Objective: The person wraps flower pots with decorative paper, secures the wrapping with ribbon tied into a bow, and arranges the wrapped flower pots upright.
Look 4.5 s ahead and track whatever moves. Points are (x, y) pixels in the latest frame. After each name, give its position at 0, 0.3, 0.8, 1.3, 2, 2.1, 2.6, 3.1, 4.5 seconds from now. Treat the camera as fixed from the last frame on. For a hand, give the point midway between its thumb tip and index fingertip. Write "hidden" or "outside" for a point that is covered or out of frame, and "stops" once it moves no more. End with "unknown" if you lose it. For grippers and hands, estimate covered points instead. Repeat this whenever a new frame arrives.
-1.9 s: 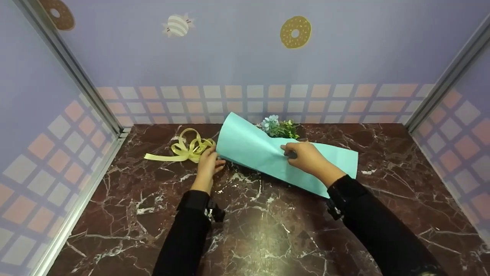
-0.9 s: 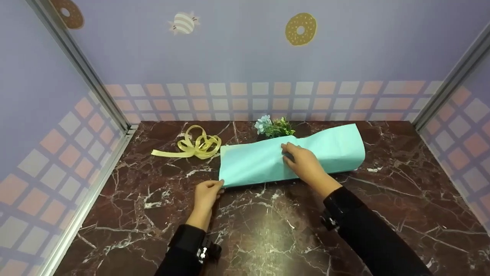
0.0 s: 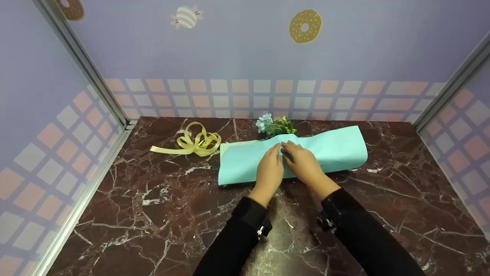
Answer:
light blue wrapping paper: (291, 156) (291, 157) (287, 160) (288, 160) (284, 172) (283, 173) (280, 177) (273, 175) (271, 176)
left hand: (275, 146) (280, 146) (280, 147) (281, 149) (277, 164) (276, 167) (274, 166) (241, 161) (206, 194)
right hand: (279, 147) (282, 146) (285, 149) (285, 151) (282, 167) (281, 170) (278, 168) (275, 167) (265, 171)

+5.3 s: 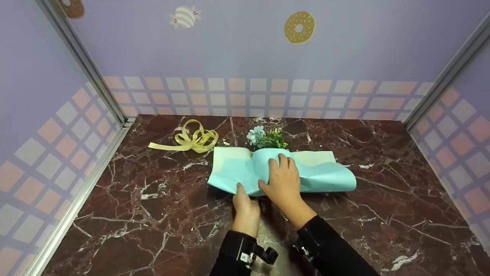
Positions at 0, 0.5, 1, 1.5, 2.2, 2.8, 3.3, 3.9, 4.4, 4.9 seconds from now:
light blue wrapping paper: (272, 170) (271, 172) (273, 173) (276, 170) (288, 162) (288, 159) (297, 161) (304, 163) (305, 164) (298, 164)
left hand: (237, 181) (238, 176) (245, 171) (260, 168) (272, 163) (284, 161) (290, 160) (299, 159) (299, 162) (298, 165)
right hand: (263, 168) (265, 168) (270, 167) (272, 167) (273, 158) (282, 163) (297, 163) (307, 163) (312, 171) (294, 149)

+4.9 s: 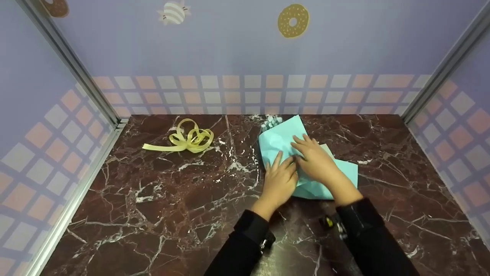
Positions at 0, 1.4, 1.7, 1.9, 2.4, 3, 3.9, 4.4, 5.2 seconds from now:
left hand: (295, 163) (286, 163) (287, 166) (289, 169) (288, 166) (286, 149) (298, 162) (295, 162) (293, 160)
right hand: (291, 147) (275, 145) (274, 141) (275, 139) (277, 143) (284, 140) (307, 142) (302, 155) (296, 159)

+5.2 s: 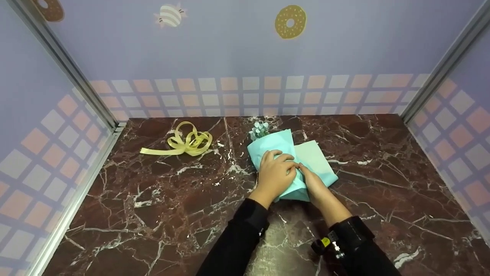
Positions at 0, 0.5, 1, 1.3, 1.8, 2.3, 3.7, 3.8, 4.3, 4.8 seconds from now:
light blue wrapping paper: (292, 166) (292, 166) (293, 166) (294, 166) (295, 166) (294, 165) (286, 163) stops
left hand: (292, 163) (294, 165) (295, 165) (295, 165) (295, 164) (295, 164) (294, 156) (292, 153) (280, 142) (276, 145)
right hand: (296, 161) (306, 168) (329, 173) (328, 173) (324, 172) (329, 168) (306, 166) (303, 166) (293, 169) (290, 174)

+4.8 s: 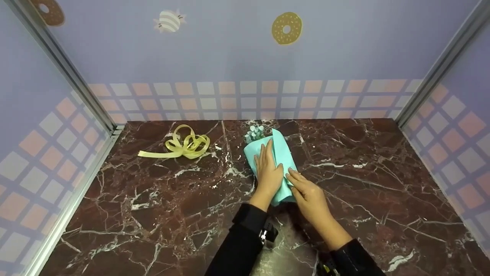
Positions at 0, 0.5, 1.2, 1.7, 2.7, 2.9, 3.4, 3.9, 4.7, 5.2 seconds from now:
light blue wrapping paper: (279, 165) (279, 165) (279, 166) (276, 167) (271, 168) stops
left hand: (273, 148) (278, 149) (275, 153) (274, 155) (268, 157) (269, 157) (267, 160) (270, 166) (233, 159) (189, 160)
right hand: (287, 177) (285, 181) (279, 194) (291, 178) (267, 162) (271, 159) (277, 163) (273, 165) (277, 168) (277, 168)

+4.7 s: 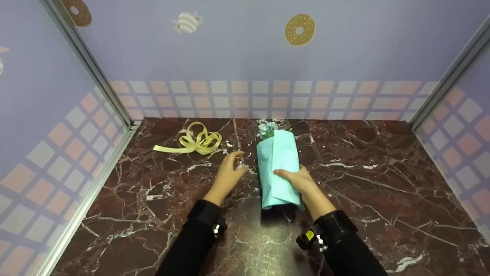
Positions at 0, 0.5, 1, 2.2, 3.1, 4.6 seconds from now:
yellow ribbon: (198, 143) (198, 143) (198, 141) (205, 140) (206, 147) (207, 149)
left hand: (244, 156) (201, 155) (191, 155) (186, 116) (242, 143) (276, 166)
right hand: (286, 166) (286, 166) (286, 165) (284, 167) (284, 167) (295, 160)

